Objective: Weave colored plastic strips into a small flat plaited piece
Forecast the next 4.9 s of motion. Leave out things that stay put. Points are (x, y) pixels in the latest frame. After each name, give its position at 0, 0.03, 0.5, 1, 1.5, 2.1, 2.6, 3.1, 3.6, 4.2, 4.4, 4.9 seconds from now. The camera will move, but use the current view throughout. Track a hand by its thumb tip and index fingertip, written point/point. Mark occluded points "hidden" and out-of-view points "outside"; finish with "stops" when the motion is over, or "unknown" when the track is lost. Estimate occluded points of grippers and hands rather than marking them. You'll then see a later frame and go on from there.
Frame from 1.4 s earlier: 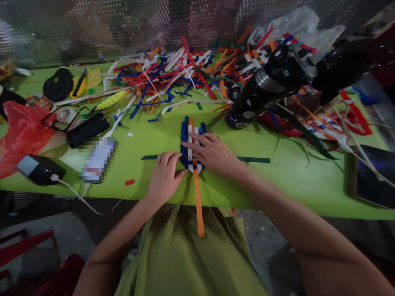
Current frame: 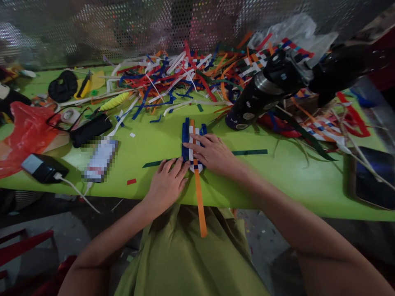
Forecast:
left hand: (185, 176)/(189, 162) (185, 176)/(189, 162) (185, 174)/(189, 162) (184, 162)/(186, 159) (185, 166)/(190, 158) (195, 184)/(196, 166) (206, 184)/(199, 160) (209, 185)/(206, 159) (208, 181)/(206, 159) stops
right hand: (194, 152)/(184, 143) (194, 152)/(183, 143) (194, 152)/(183, 143) (194, 152)/(184, 144) (195, 152)/(184, 144) (195, 152)/(183, 143) (198, 148)/(184, 144) (204, 146)/(187, 142) (215, 147)/(203, 144) (221, 164)/(207, 159) (221, 166)/(207, 160) (203, 139)/(203, 133)

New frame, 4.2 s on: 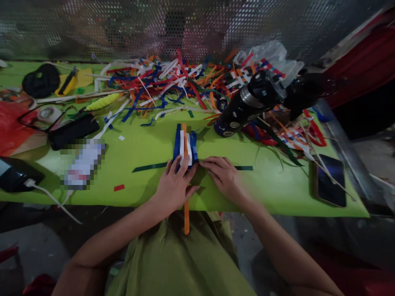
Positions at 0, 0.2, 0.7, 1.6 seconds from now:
right hand: (210, 168)/(197, 164) (210, 170)/(197, 164) (193, 144)/(193, 138) (196, 144)/(185, 141)

